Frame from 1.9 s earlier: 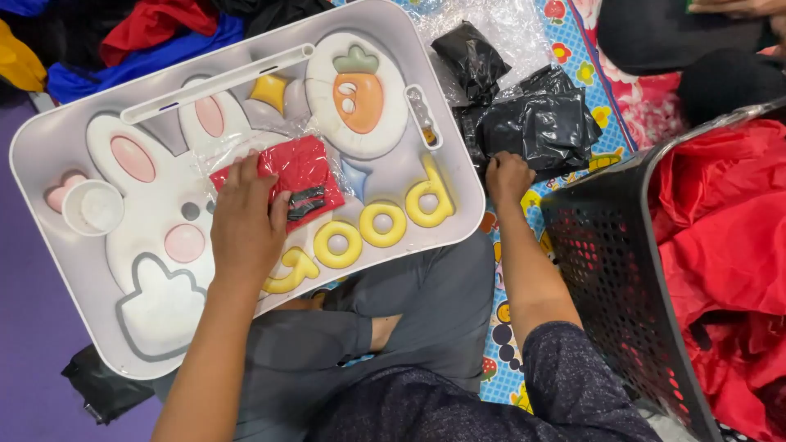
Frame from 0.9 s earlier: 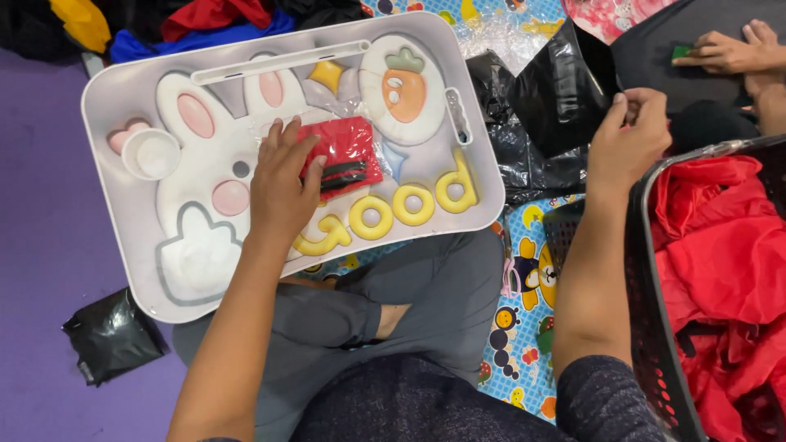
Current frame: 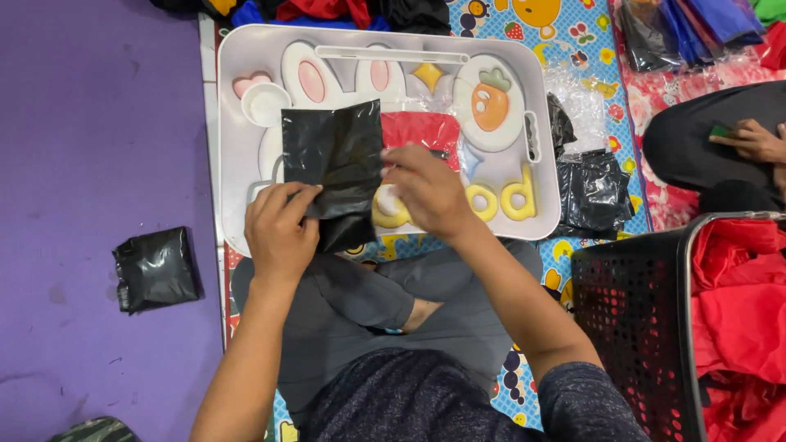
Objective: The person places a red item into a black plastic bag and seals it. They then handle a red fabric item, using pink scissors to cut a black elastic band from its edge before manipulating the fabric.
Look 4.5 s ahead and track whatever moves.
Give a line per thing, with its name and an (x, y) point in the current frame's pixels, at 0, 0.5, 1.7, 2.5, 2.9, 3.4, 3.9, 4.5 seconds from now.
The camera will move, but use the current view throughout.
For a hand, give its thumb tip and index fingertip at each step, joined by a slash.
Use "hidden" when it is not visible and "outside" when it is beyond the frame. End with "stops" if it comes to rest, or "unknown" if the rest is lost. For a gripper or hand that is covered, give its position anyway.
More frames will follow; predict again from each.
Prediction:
red fabric item in clear wrapper: (420, 140) (411, 141) (476, 165) (403, 211) (397, 201) (383, 189) (376, 172) (360, 170)
black plastic mailer bag: (333, 169) (284, 130) (319, 145) (301, 142) (291, 160) (279, 156) (276, 163) (268, 162)
left hand: (306, 204)/(320, 186) (252, 174)/(249, 136) (362, 181)/(361, 174) (357, 174)/(360, 160) (357, 191)/(362, 175) (342, 214)/(330, 204) (344, 212)/(341, 213) (335, 203)/(332, 200)
right hand: (391, 185)/(384, 172) (430, 143)/(422, 81) (468, 169)/(498, 132) (395, 212)/(431, 158) (388, 203)/(413, 164) (384, 185)/(412, 158) (376, 168)/(408, 126) (375, 163)/(393, 143)

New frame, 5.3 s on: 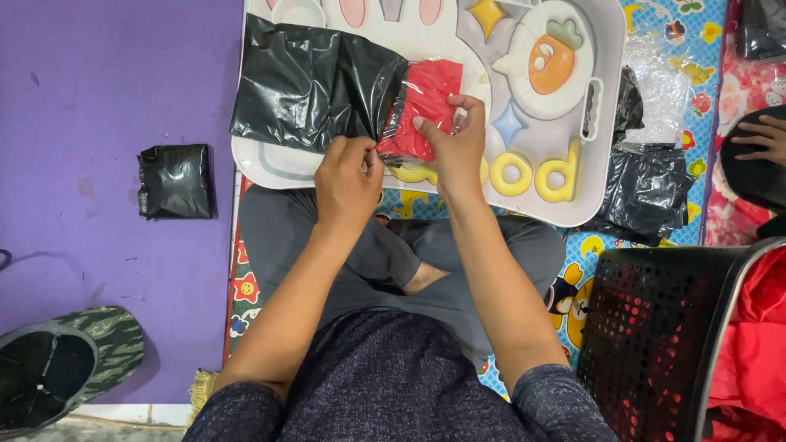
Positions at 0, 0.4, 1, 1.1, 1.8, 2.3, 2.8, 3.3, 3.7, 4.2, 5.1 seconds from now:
red fabric item in clear wrapper: (421, 110) (419, 108) (417, 107) (418, 106) (425, 109) (415, 111) (417, 122) (418, 135) (411, 142) (423, 144) (430, 135)
black plastic mailer bag: (319, 88) (322, 62) (318, 62) (319, 61) (324, 78) (300, 100) (300, 113) (323, 146) (311, 119) (328, 81) (389, 59)
left hand: (371, 153)/(372, 147) (346, 135)/(331, 146) (357, 131)/(354, 128) (358, 140)/(353, 132) (383, 158)/(373, 146) (384, 82)/(375, 61) (388, 82)/(385, 80) (396, 85)/(398, 85) (417, 84)/(416, 92) (419, 103)/(413, 81) (384, 134)/(375, 122)
right hand: (416, 117)/(451, 98) (415, 115)/(453, 100) (414, 110)/(449, 98) (416, 108)/(449, 99) (409, 115)/(445, 117) (401, 128)/(433, 114) (420, 129)/(475, 83) (432, 113)/(444, 95) (422, 130)/(454, 103) (436, 132)/(449, 108) (448, 109)/(471, 96)

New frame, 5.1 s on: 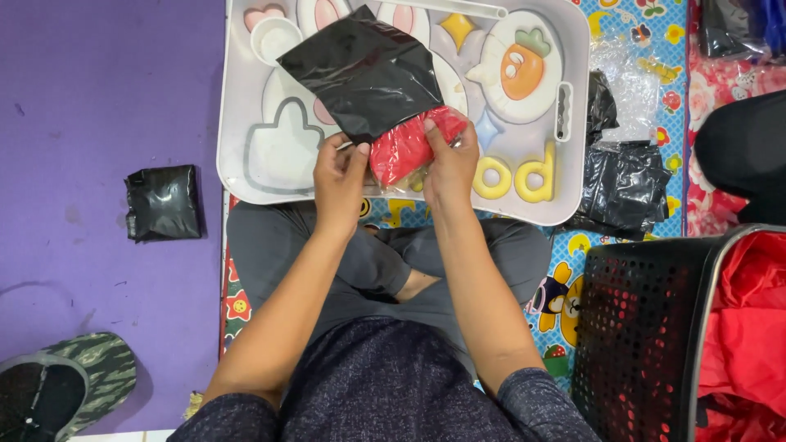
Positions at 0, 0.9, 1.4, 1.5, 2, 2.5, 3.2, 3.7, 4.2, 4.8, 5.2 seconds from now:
red fabric item in clear wrapper: (411, 145) (416, 139) (425, 135) (428, 131) (435, 131) (429, 135) (460, 128) (440, 125) (422, 140) hidden hidden
black plastic mailer bag: (365, 76) (364, 85) (348, 83) (337, 80) (352, 86) (369, 98) (390, 94) (355, 94) (359, 132) (377, 99) (397, 95)
left hand: (365, 147)/(357, 136) (365, 168)/(354, 141) (389, 130)/(389, 103) (412, 120)/(409, 100) (426, 130)/(428, 116) (389, 148)/(386, 138) (415, 200)/(401, 158) (428, 117)/(438, 89) (428, 119)/(433, 122) (485, 159)/(487, 143) (416, 151)/(388, 120)
right hand: (426, 119)/(447, 106) (418, 136)/(441, 131) (407, 142)/(442, 125) (406, 143)/(438, 124) (409, 136)/(428, 119) (411, 138)/(432, 123) (434, 129)/(449, 126) (415, 142)/(435, 121) (414, 161)/(416, 140) (422, 154)/(429, 133) (422, 157)/(432, 134)

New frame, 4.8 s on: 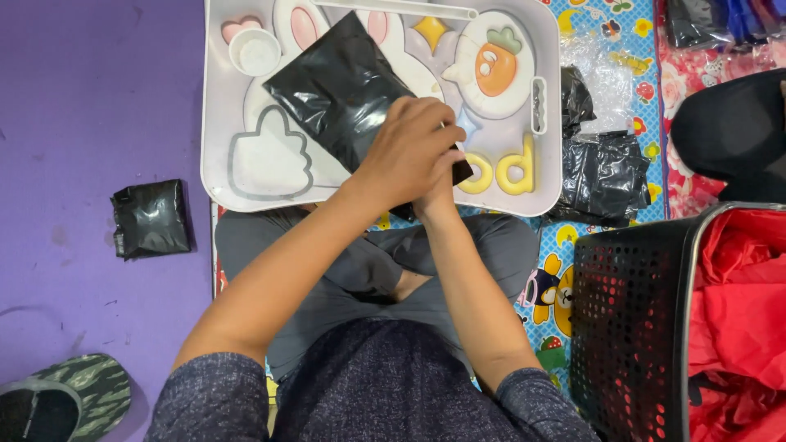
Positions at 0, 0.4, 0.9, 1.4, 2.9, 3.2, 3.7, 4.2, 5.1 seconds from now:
black plastic mailer bag: (354, 102) (374, 98) (381, 104) (384, 98) (386, 113) (398, 107) (401, 140) (391, 125) (412, 98)
left hand: (463, 153)/(463, 137) (396, 151)/(367, 122) (390, 148)/(368, 120) (451, 181)/(452, 134) (455, 146)/(446, 144) (473, 170)/(457, 168) (379, 151)/(375, 122) (349, 122)/(339, 112) (371, 129)/(387, 94)
right hand: (403, 154)/(408, 132) (404, 156)/(412, 133) (400, 158)/(407, 134) (437, 188)/(439, 166) (460, 197)/(453, 177) (467, 197)/(458, 177) (452, 141)/(439, 121) (516, 122)/(474, 112) (389, 144)/(401, 102)

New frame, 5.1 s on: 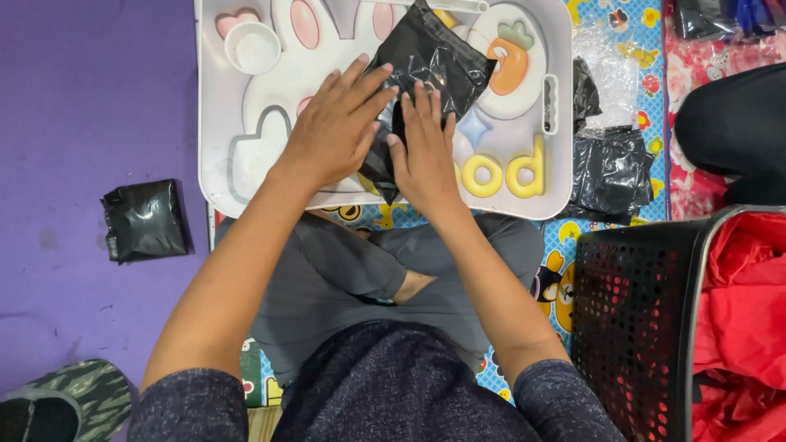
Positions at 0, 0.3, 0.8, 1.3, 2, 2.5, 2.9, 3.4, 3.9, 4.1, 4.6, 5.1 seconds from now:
black plastic mailer bag: (418, 92) (402, 86) (401, 82) (400, 81) (399, 85) (398, 87) (397, 88) (398, 91) (401, 83) (407, 68) (409, 66) (409, 60)
left hand: (374, 125)/(392, 89) (384, 138)/(378, 103) (392, 145)/(384, 106) (394, 149)/(384, 107) (398, 149)/(400, 102) (398, 150)/(399, 102) (398, 146)/(401, 101) (373, 206)/(390, 129) (372, 153)/(384, 124) (371, 117)/(363, 104) (380, 57)/(357, 51) (381, 53)/(354, 46)
right hand: (392, 140)/(405, 96) (389, 146)/(394, 101) (384, 150)/(395, 103) (386, 152)/(394, 104) (387, 155)/(410, 100) (389, 183)/(409, 124) (386, 207)/(407, 124) (401, 201)/(407, 133) (440, 158)/(429, 124) (439, 119)/(449, 100) (442, 74)/(462, 71) (393, 90)/(400, 45)

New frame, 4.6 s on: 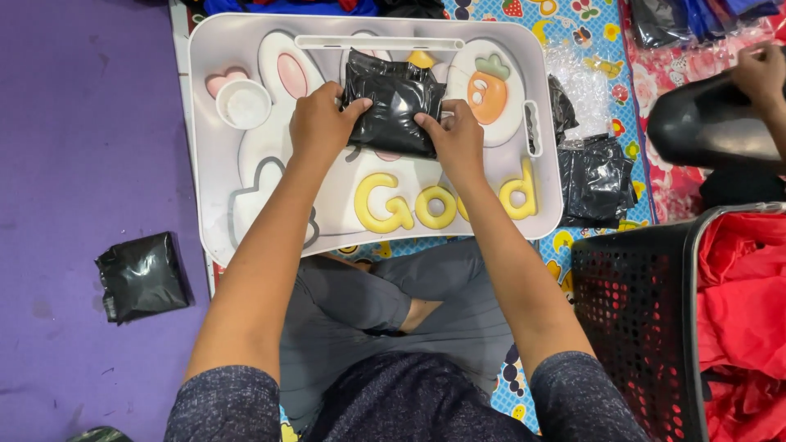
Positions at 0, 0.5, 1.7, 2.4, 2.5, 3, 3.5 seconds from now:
black plastic mailer bag: (392, 108) (392, 102) (395, 96) (377, 114) (372, 119) (309, 200) (50, 361)
left hand: (364, 103)/(341, 98) (365, 99)/(338, 95) (397, 104)/(383, 67) (368, 125)/(340, 109) (361, 126)/(337, 113) (319, 193)/(274, 160) (123, 337)/(66, 377)
right hand: (424, 113)/(441, 108) (379, 132)/(382, 91) (385, 131)/(394, 88) (383, 147)/(387, 100) (382, 157)/(383, 106) (337, 221)/(323, 175) (354, 257)/(349, 228)

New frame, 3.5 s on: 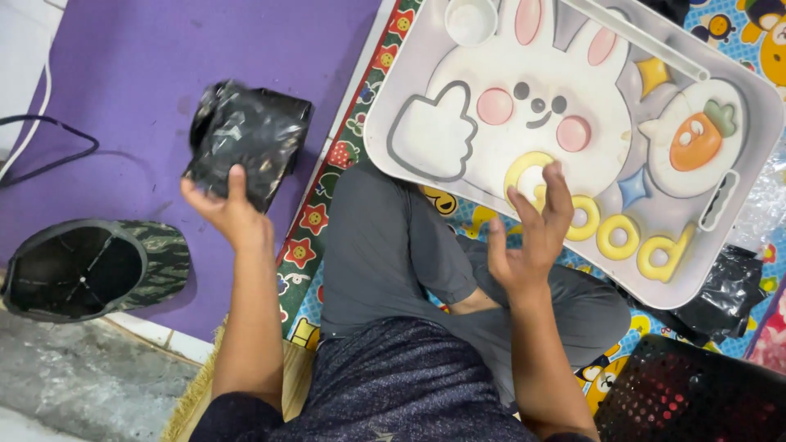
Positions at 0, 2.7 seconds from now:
black plastic mailer bag: (246, 145) outside
right hand: (490, 216)/(507, 188) (497, 277)/(495, 267)

